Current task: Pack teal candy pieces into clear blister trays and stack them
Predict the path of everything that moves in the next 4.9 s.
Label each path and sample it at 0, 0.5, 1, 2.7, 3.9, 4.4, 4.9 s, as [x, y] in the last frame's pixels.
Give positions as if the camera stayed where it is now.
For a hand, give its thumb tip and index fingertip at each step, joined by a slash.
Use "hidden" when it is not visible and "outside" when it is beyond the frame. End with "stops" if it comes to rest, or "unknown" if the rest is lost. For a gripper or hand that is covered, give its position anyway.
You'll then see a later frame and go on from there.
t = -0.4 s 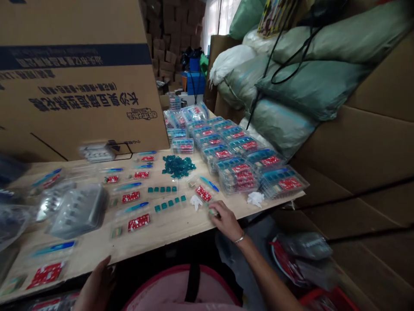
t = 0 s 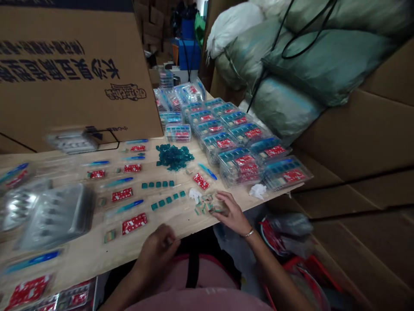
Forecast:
left hand: [179, 240]/[175, 244] [210, 212]/[218, 204] [211, 217]/[213, 210] [204, 198]/[206, 202] [80, 258]/[81, 256] [78, 237]/[78, 232] [110, 217]/[104, 205]
right hand: [215, 211]/[214, 197] [220, 207]/[219, 207] [220, 210]/[216, 210] unknown

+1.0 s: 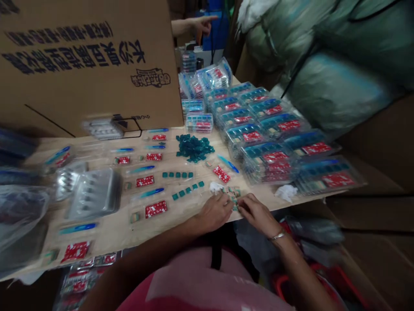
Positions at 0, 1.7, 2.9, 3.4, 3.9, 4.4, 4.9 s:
left hand: [230, 212]/[232, 205] [224, 192]/[226, 197] [112, 232]/[112, 230] [110, 215]/[109, 210] [134, 201]/[129, 188] [174, 200]/[179, 197] [171, 202]/[174, 193]

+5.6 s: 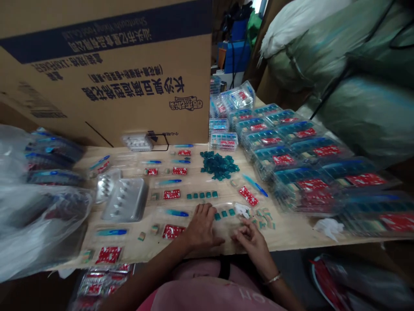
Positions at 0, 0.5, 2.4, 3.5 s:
clear blister tray with teal candies: [191, 224] [200, 224] [201, 224] [177, 228]
left hand: [222, 243]/[218, 214] [177, 236]/[173, 226] [169, 229]/[170, 220] [170, 228]/[170, 219]
right hand: [237, 229]/[238, 221] [242, 218]/[240, 214] [233, 210]/[223, 206] [190, 250]/[181, 211]

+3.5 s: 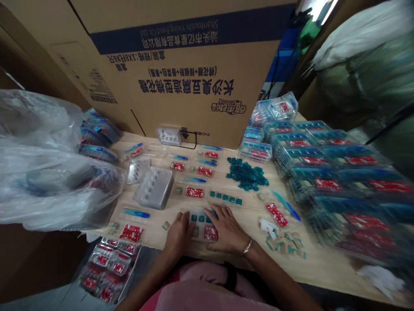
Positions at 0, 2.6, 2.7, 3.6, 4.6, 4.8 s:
clear blister tray with teal candies: [203, 225] hidden [215, 228] stops

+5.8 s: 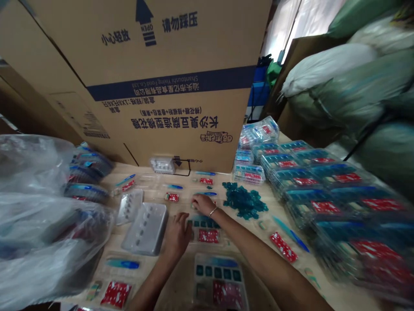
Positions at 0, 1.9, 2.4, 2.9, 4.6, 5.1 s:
clear blister tray with teal candies: [219, 281] [210, 253] [211, 246] [234, 241] [247, 170] [247, 173]
clear blister tray with teal candies: [204, 230] [204, 241] [205, 239] [230, 235] [248, 165] [246, 169]
clear blister tray with red packet and blue tube: [119, 282] hidden hidden hidden hidden [116, 292]
left hand: [188, 224]/[190, 217] [193, 243]/[184, 230] unknown
right hand: [195, 202]/[192, 204] [226, 239]/[224, 224] [220, 271]/[205, 227] [252, 263]/[231, 219] [247, 171]/[241, 164] [188, 238]/[186, 238]

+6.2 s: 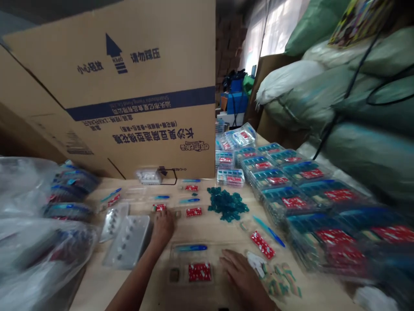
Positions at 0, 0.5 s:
left hand: [166, 218]/[169, 212] [156, 221]/[156, 217]
right hand: [228, 270]/[218, 262] [240, 277]/[233, 266]

